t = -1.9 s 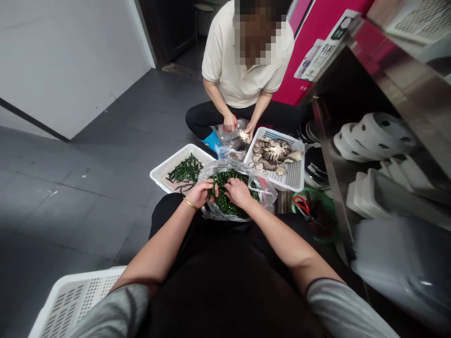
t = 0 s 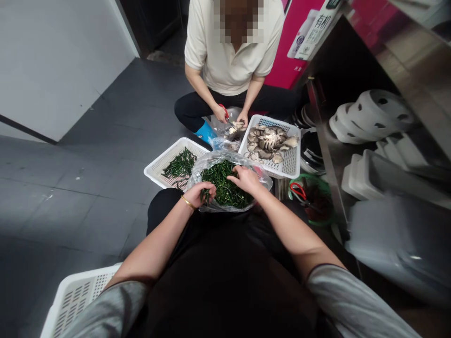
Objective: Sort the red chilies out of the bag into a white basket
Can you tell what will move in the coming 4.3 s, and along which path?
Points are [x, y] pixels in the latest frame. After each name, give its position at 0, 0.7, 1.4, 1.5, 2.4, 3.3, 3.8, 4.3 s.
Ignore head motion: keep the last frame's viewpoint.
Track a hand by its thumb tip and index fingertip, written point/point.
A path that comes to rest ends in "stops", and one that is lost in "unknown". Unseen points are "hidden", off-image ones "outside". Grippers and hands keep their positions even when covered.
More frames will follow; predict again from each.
handful of green chilies: hidden [205, 193] [218, 197] [217, 201] [208, 197] [207, 188] [215, 182] [213, 181]
right hand: [227, 179]/[232, 174] [224, 176]/[229, 175] [220, 192]/[230, 202] [221, 195]/[231, 206] [229, 178]/[230, 176] [228, 188]/[228, 185] [222, 179]/[225, 182] [220, 176]/[223, 179]

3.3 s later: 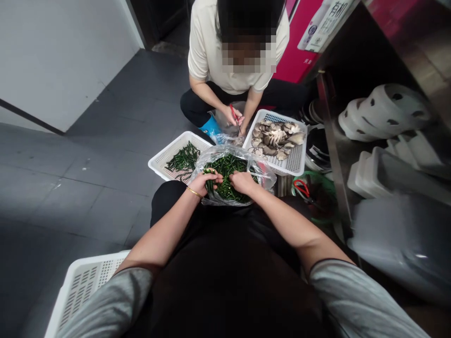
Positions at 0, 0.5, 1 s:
handful of green chilies: [210, 180] [219, 175] [216, 174]
left hand: [220, 178]/[218, 175] [232, 178]/[224, 176] [230, 177]/[224, 178]
right hand: [231, 182]/[231, 179] [226, 172]/[229, 175] [224, 169]/[227, 173]

